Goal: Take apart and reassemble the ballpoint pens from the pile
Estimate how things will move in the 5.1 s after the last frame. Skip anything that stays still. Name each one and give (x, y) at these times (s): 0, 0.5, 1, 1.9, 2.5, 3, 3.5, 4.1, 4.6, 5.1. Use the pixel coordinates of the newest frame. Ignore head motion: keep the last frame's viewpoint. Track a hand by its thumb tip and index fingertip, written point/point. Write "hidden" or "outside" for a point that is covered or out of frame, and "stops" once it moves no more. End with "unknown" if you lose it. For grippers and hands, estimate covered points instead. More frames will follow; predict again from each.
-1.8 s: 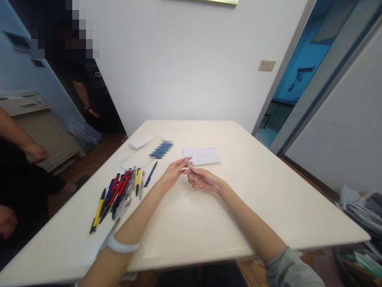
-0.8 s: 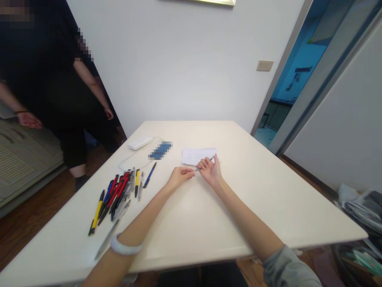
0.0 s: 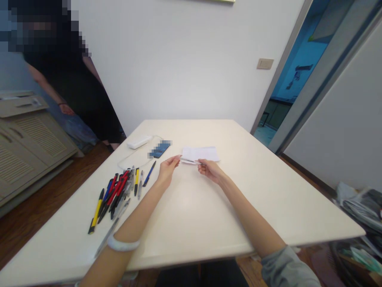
clear pen barrel: (192, 162) (190, 166) (192, 161) (179, 163) (180, 157) (179, 154) (179, 158) (182, 157) (185, 164) (189, 175)
clear pen tip section: (183, 160) (183, 159) (193, 172) (183, 174) (186, 168) (186, 164) (186, 167) (193, 163) stops
left hand: (182, 157)/(181, 157) (183, 154)/(183, 156) (191, 159)/(190, 158) (175, 142)/(175, 159) (180, 150)/(181, 150) (184, 152)/(182, 152) (188, 155)/(182, 157) (188, 160)/(182, 152) (195, 169)/(190, 170) (198, 168)/(195, 170)
right hand: (197, 159)/(197, 163) (188, 167)/(190, 172) (188, 161)/(191, 167) (181, 174)/(189, 179) (183, 164)/(184, 173) (182, 165)/(187, 172) (182, 171)/(185, 173) (189, 166)/(193, 166) (193, 161)/(195, 158) (195, 158)/(196, 157)

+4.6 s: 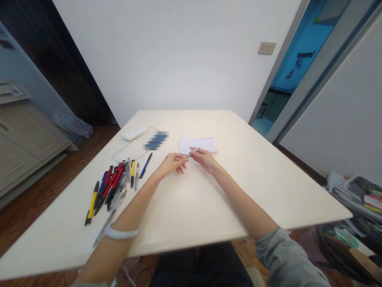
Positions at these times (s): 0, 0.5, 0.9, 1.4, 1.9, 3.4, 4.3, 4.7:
clear pen barrel: (182, 156) (186, 167) (188, 170) (186, 167) (187, 170) stops
white folded paper: (198, 145) (198, 145) (198, 145) (198, 145) (198, 145) (197, 146) (190, 142) (190, 142)
left hand: (192, 160)/(187, 162) (195, 160)/(192, 162) (198, 160)/(195, 161) (195, 152)/(193, 159) (196, 155)/(194, 161) (200, 157)/(199, 162) stops
right hand: (190, 152)/(192, 149) (192, 149)/(193, 149) (192, 150)/(193, 147) (192, 149)/(194, 147) (194, 144)/(195, 144) (213, 152)/(208, 150) (201, 163)/(200, 157) (212, 158)/(210, 154)

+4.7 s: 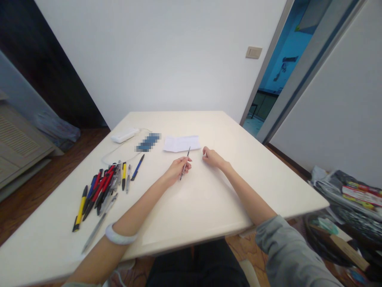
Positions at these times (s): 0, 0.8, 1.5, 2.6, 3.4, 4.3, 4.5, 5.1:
clear pen barrel: (183, 170) (187, 173) (185, 175) (187, 175) (193, 167) (196, 153) (197, 153) (203, 148)
black ink refill: (188, 153) (198, 148) (197, 153) (199, 153) (213, 154) hidden hidden hidden
left hand: (192, 156)/(191, 162) (198, 157)/(197, 162) (201, 161)/(198, 168) (203, 160)/(200, 166) (199, 158)/(198, 155) (192, 156)/(191, 156) (194, 157)/(195, 158) (190, 157)/(193, 156)
right hand: (205, 158)/(203, 154) (194, 142)/(194, 147) (194, 141)/(197, 145) (198, 149)/(201, 155) (212, 154)/(212, 155) (196, 148)/(196, 151) (198, 145)/(194, 149) (201, 143)/(199, 148)

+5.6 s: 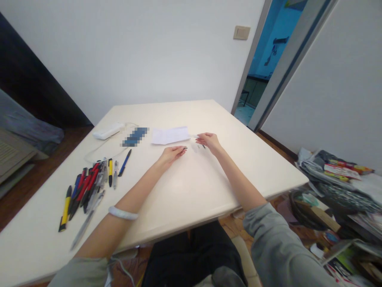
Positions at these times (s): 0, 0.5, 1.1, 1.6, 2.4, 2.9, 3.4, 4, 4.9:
clear pen barrel: (197, 136) (216, 139) (217, 140) (216, 140) stops
small black pen clicker: (185, 147) hidden hidden hidden hidden hidden (208, 143) hidden hidden
left hand: (184, 148)/(185, 148) (207, 141)/(207, 142) (206, 141)/(206, 141) (207, 141)/(206, 141) (195, 140)/(195, 142) (186, 148)/(183, 149) (185, 149)/(184, 150) (192, 145)/(188, 151) (191, 144)/(191, 146)
right hand: (198, 136)/(199, 137) (214, 141)/(213, 140) (215, 143)/(213, 142) (213, 141)/(212, 140) (209, 141)/(207, 140) (209, 143)/(206, 141) (216, 141)/(215, 141) (204, 146)/(203, 145) (206, 147)/(204, 148)

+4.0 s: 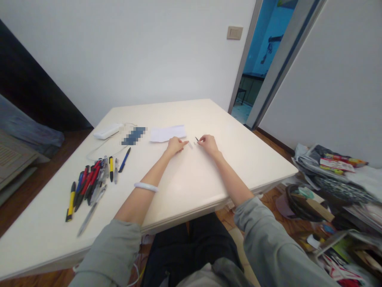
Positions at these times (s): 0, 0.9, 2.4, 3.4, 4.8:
clear pen tip section: (190, 145) (186, 144) (182, 138) hidden (182, 139)
black ink refill: (198, 140) (197, 141) (193, 140) (196, 136) (188, 134)
left hand: (188, 142)/(184, 148) (187, 141)/(187, 143) (179, 136)/(178, 137) (193, 143)/(194, 142) (186, 137)/(184, 141)
right hand: (199, 142)/(199, 142) (202, 144)/(200, 145) (197, 143)/(196, 144) (199, 140)/(198, 140) (189, 137)/(187, 137)

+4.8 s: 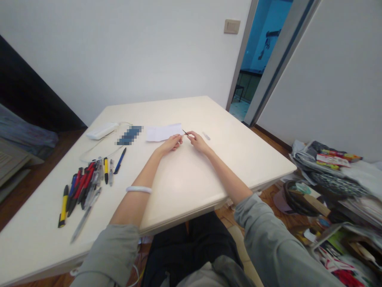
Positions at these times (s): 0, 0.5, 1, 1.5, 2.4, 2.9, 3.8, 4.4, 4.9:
clear pen tip section: (180, 138) (179, 138) (178, 138) (177, 138) (178, 138) (175, 135) (168, 135) stops
black ink refill: (186, 133) (186, 134) (186, 134) (185, 135) (183, 137) (180, 138) (175, 143) stops
left hand: (184, 136)/(182, 140) (183, 139)/(180, 143) (181, 139)/(181, 143) (181, 141)/(179, 147) (181, 139)/(179, 142) (180, 132)/(178, 134) (164, 130)/(164, 128) (166, 127)/(163, 128) (171, 128)/(167, 130)
right hand: (187, 136)/(185, 136) (186, 136)/(189, 135) (190, 133)/(189, 133) (189, 127)/(188, 132) (184, 133)/(183, 135) (180, 140)/(181, 140) (173, 145)/(176, 148) stops

